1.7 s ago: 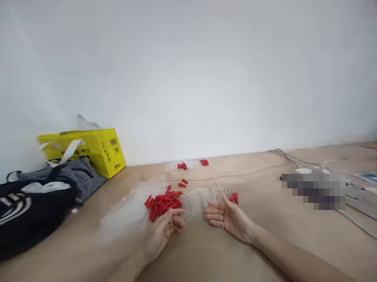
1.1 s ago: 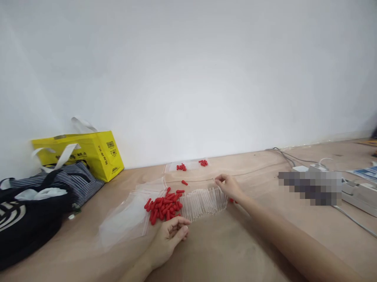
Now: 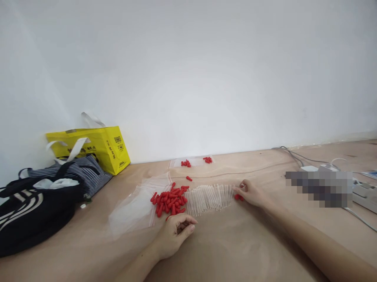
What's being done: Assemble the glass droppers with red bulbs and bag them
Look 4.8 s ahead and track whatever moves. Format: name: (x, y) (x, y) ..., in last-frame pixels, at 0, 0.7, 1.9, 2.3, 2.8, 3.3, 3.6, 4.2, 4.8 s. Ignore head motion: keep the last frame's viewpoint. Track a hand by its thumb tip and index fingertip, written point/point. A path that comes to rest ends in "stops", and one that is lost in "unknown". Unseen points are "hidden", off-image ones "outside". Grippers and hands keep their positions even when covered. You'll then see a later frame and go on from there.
red rubber bulb: hidden hidden (200, 215) (199, 216) (198, 216) (201, 215) (202, 215) (202, 219) (233, 178)
glass dropper tube: hidden hidden (214, 207) (209, 213) (207, 215) (208, 214) (208, 215) (208, 217) (240, 182)
red rubber bulb: (239, 197) (237, 192) (275, 231) (275, 231) (275, 231) (275, 231) (275, 231) (275, 231) hidden
left hand: (196, 227)/(197, 227) (196, 227)/(198, 228) (201, 217)/(203, 218) (202, 217)/(203, 217) (200, 215)/(202, 218) (203, 215)/(204, 218) (202, 214)/(206, 211) (202, 218)/(208, 219) (193, 212)/(196, 207)
right hand: (235, 188)/(240, 190) (232, 191)/(239, 196) (218, 207)/(210, 206) (215, 216)/(206, 214) (215, 217)/(210, 219) (213, 215)/(207, 216) (212, 213)/(209, 214) (213, 216)/(208, 218) (242, 186)/(240, 188)

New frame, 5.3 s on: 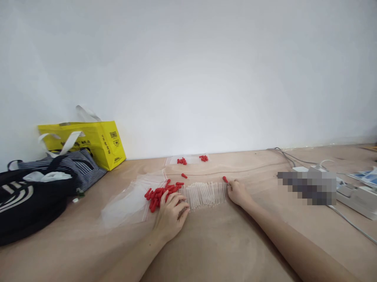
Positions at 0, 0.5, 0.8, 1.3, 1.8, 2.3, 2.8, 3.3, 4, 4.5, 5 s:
red rubber bulb: hidden (271, 226) (237, 215) (189, 206) (189, 207) (188, 206) (188, 204) (188, 206) (190, 209) stops
glass dropper tube: hidden hidden hidden hidden hidden hidden (199, 202) (197, 206) (197, 209) stops
left hand: (187, 209)/(189, 210) (187, 209)/(189, 211) (190, 210)/(193, 209) (191, 207)/(193, 206) (189, 209)/(192, 209) (189, 207)/(192, 207) (188, 204)/(193, 205) (189, 206)/(192, 208) (191, 210)/(194, 213) stops
right hand: (230, 187)/(228, 189) (263, 223)/(255, 205) (234, 216)/(230, 210) (208, 193)/(208, 196) (224, 187)/(229, 192) (223, 181)/(226, 189) (204, 203)/(200, 205) (204, 207)/(199, 209) (206, 210)/(200, 211) (204, 211)/(199, 214) (200, 210)/(197, 214)

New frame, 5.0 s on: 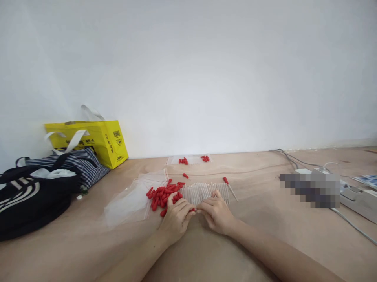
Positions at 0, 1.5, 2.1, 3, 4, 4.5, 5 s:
red rubber bulb: (193, 210) (225, 180) stops
glass dropper tube: (199, 210) (230, 188) (229, 187) hidden (233, 192) stops
red rubber bulb: hidden hidden (175, 205) (178, 199) (188, 205) (191, 207) (191, 205)
glass dropper tube: hidden hidden hidden (213, 190) (197, 204) (198, 207) (200, 205)
left hand: (193, 210)/(196, 214) (175, 208)/(175, 205) (176, 204)/(178, 206) (182, 199)/(183, 200) (190, 205)/(193, 202) (192, 207)/(195, 208) (194, 206)/(196, 207)
right hand: (201, 210)/(198, 213) (236, 188)/(234, 190) (228, 189)/(230, 194) (215, 191)/(214, 193) (207, 206)/(197, 203) (209, 208)/(202, 208) (209, 205)/(203, 207)

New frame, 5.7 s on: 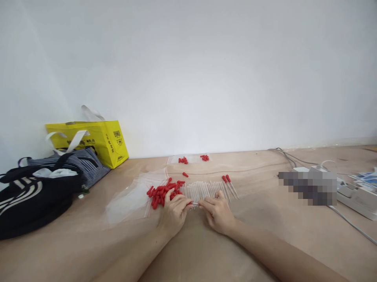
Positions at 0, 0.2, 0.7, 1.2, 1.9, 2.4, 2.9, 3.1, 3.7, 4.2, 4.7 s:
red rubber bulb: (190, 204) (192, 206) (191, 205) (193, 205) (191, 205) (224, 179) stops
glass dropper tube: (197, 204) (199, 206) (197, 205) (199, 205) (199, 204) (228, 185) (227, 185) (228, 186) (230, 190) stops
red rubber bulb: hidden hidden hidden hidden hidden hidden hidden (174, 206) (186, 198) (187, 199) (190, 205)
glass dropper tube: hidden hidden hidden hidden hidden hidden hidden hidden (203, 191) (197, 199) (197, 204)
left hand: (191, 203)/(194, 204) (193, 206)/(196, 208) (193, 205)/(196, 207) (192, 205)/(195, 207) (191, 204)/(193, 206) (182, 209)/(180, 201) (179, 206)/(176, 207) (177, 202)/(176, 206) (184, 201)/(188, 200) (187, 201)/(190, 202) (190, 205)/(193, 207)
right hand: (204, 206)/(200, 208) (207, 207)/(201, 210) (203, 206)/(199, 209) (205, 203)/(203, 206) (207, 201)/(201, 201) (230, 186)/(228, 183) (228, 188)/(229, 190) (226, 188)/(229, 191) (211, 196)/(204, 194) (206, 203)/(195, 198) (208, 207)/(199, 208)

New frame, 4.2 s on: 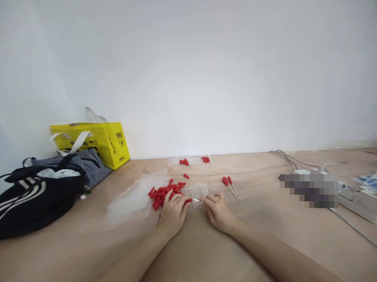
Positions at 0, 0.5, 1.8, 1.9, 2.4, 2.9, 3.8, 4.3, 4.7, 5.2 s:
red rubber bulb: (188, 201) (192, 205) (194, 208) (194, 207) (224, 181) stops
glass dropper tube: (198, 201) (198, 205) (200, 208) (200, 207) (228, 187) (226, 188) (228, 191) stops
glass dropper tube: hidden hidden hidden hidden hidden hidden hidden (201, 195) (199, 197) (195, 200)
left hand: (188, 202)/(191, 203) (191, 207)/(194, 209) (192, 208)/(195, 211) (193, 208)/(196, 212) (177, 206)/(175, 203) (176, 203)/(175, 200) (183, 202)/(183, 204) (186, 202)/(188, 202) stops
right hand: (207, 205)/(197, 200) (209, 209)/(200, 209) (207, 207)/(204, 209) (206, 206)/(204, 208) (230, 185)/(229, 188) (226, 187)/(226, 190) (221, 187)/(222, 192) (207, 197)/(201, 197) (205, 201)/(198, 200) (203, 206)/(194, 203)

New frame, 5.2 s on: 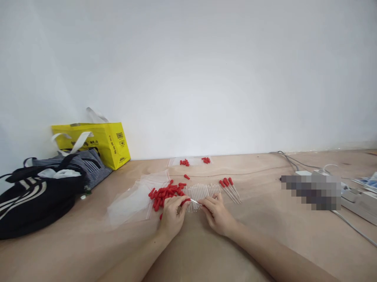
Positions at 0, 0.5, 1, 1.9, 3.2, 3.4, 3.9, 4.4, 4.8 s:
red rubber bulb: (186, 201) (191, 207) (192, 207) (223, 183) stops
glass dropper tube: (196, 201) (199, 207) (198, 207) (228, 190) hidden hidden (228, 194) stops
red rubber bulb: hidden hidden hidden hidden (191, 201) (192, 200) (191, 199) (192, 204) (195, 208)
glass dropper tube: hidden hidden hidden hidden (218, 190) (204, 194) (201, 197) (200, 204) (201, 207)
left hand: (189, 201)/(191, 201) (193, 208)/(195, 211) (195, 208)/(197, 211) (175, 209)/(172, 206) (190, 204)/(194, 202) (194, 201)/(195, 203) (192, 200)/(194, 201) (194, 203)/(196, 207) (197, 208)/(199, 213)
right hand: (203, 207)/(195, 204) (210, 208)/(201, 208) (203, 208)/(199, 209) (233, 187)/(231, 187) (219, 189)/(218, 191) (211, 198)/(205, 195) (210, 201)/(201, 199) (213, 206)/(203, 208) (208, 207)/(205, 211)

